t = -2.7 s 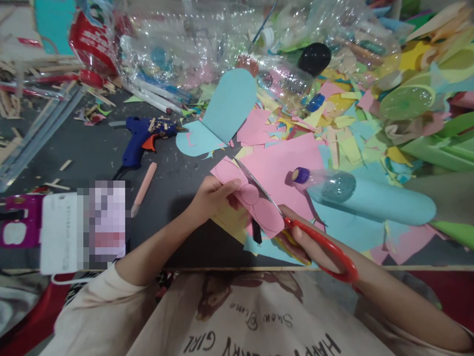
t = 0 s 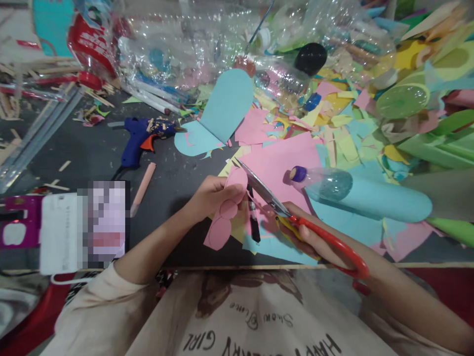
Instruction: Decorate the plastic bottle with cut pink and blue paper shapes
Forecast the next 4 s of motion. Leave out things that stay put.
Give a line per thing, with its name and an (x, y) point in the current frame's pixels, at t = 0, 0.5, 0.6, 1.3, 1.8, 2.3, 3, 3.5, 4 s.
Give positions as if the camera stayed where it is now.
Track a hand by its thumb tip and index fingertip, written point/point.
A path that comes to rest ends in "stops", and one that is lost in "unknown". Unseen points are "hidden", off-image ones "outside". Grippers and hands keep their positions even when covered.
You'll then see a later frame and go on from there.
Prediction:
pink paper cutout: (228, 209) (229, 209) (228, 208) (232, 165) (208, 168) (207, 169) (201, 162) (199, 169) (203, 168)
red and yellow scissors: (293, 219) (294, 218) (293, 218) (296, 200) (279, 209) (281, 209) (285, 214) (287, 219) hidden
left hand: (246, 187)/(241, 206) (246, 187)/(241, 207) (247, 187)/(241, 207) (232, 175)/(240, 172) (223, 163)/(232, 179) (221, 164)/(229, 181) (218, 161)/(219, 178) (225, 171)/(224, 185) (230, 174)/(225, 188)
right hand: (294, 228)/(281, 232) (293, 229)/(287, 234) (295, 229)/(285, 232) (312, 196)/(290, 222) (282, 213)/(265, 222) (285, 213)/(274, 228) (287, 223)/(274, 228) (294, 222)/(277, 232) unknown

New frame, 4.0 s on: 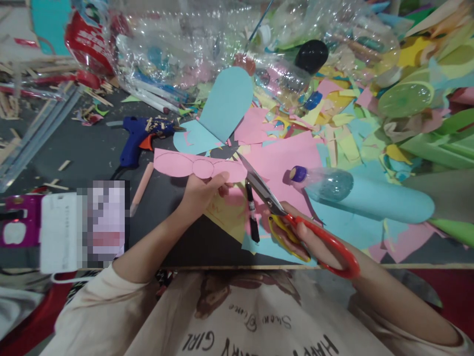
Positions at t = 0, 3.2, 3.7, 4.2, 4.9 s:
pink paper cutout: (202, 168) (223, 158) (223, 157) (224, 156) (223, 161)
left hand: (230, 174)/(225, 188) (229, 175)/(217, 192) (226, 171)/(214, 190) (224, 168)/(212, 188) (222, 169)/(220, 188)

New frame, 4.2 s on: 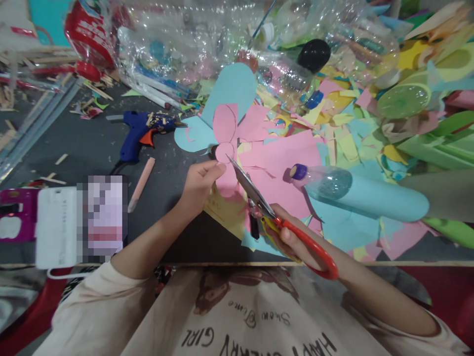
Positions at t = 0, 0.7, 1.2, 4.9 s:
pink paper cutout: (225, 152) (224, 158) (228, 162) (229, 174)
left hand: (225, 165)/(213, 184) (223, 165)/(221, 184) (228, 172)/(225, 191) (234, 173)/(219, 191)

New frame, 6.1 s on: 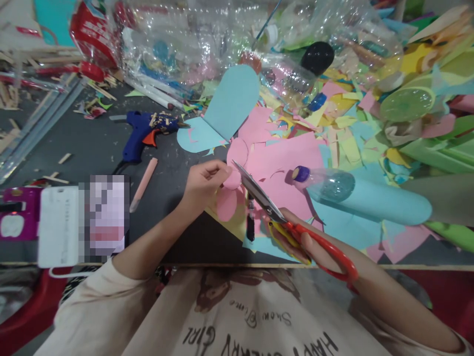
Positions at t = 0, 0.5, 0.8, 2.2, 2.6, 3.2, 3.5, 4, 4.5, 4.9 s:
pink paper cutout: (233, 178) (236, 181) (235, 182) (236, 183) (247, 184) (248, 183) (246, 184) (245, 186) (246, 195) (245, 195)
left hand: (230, 170)/(227, 181) (235, 173)/(230, 185) (233, 172)/(229, 184) (237, 172)/(230, 185) (248, 182)/(232, 198) (251, 184)/(234, 197) (245, 182)/(231, 199) (237, 171)/(231, 183) (241, 178)/(232, 192) (240, 178)/(232, 190)
right hand: (296, 233)/(260, 224) (286, 228)/(266, 235) unknown

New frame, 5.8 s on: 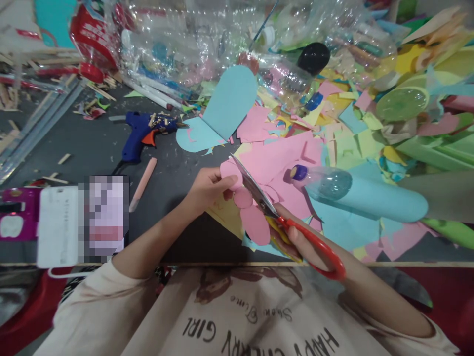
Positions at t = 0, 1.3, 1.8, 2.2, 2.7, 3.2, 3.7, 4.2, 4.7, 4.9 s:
pink paper cutout: (243, 199) (238, 203) (227, 204) (227, 203) (230, 197) (227, 193) (226, 191) (231, 189) (237, 184) (238, 185)
red and yellow scissors: (280, 221) (284, 220) (290, 219) (291, 218) (314, 206) (324, 173) (309, 209) (317, 162) (327, 159) (327, 159)
plastic bottle wrapped in blue paper: (361, 193) (361, 193) (361, 193) (361, 193) (361, 193) (387, 135) (382, 138) stops
left hand: (239, 178)/(229, 192) (240, 179)/(232, 195) (238, 178)/(229, 194) (238, 178)/(230, 195) (237, 173)/(235, 187) (232, 166)/(226, 181) (228, 170)/(224, 181) (232, 170)/(225, 184) (236, 169)/(221, 191) (237, 170)/(221, 191)
right hand: (285, 229)/(267, 233) (285, 226)/(265, 229) (291, 226)/(269, 225) (291, 230)/(267, 223) (308, 210)/(299, 200) (318, 180)/(320, 166) (312, 229)/(306, 198) (318, 172)/(315, 155) (252, 196)/(242, 184) (242, 194)/(234, 186)

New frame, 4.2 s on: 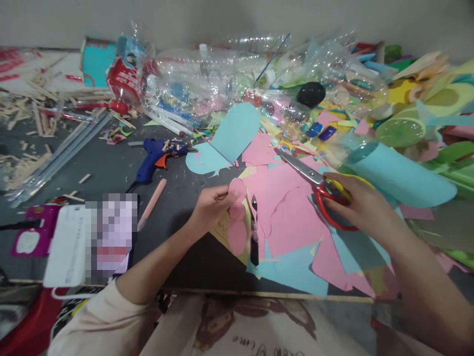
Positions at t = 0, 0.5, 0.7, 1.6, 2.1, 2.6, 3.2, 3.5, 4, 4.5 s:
pink paper cutout: (237, 212) (243, 207) (244, 207) (262, 179) (263, 180) (264, 178) (271, 177) (269, 180) (267, 183) (267, 183)
blue hot glue gun: (158, 153) (158, 153) (158, 153) (158, 153) (158, 153) (158, 153) (149, 143) (190, 150) (214, 169) (216, 171)
left hand: (239, 192)/(231, 205) (242, 192)/(227, 212) (243, 193)/(227, 213) outside/(264, 353) unknown
right hand: (324, 195)/(320, 178) (258, 219)/(248, 207) (248, 217)/(240, 208) (259, 192)/(262, 165) (259, 193)/(260, 165) (260, 192)/(260, 163) (265, 190)/(267, 159) (265, 194)/(265, 159) stops

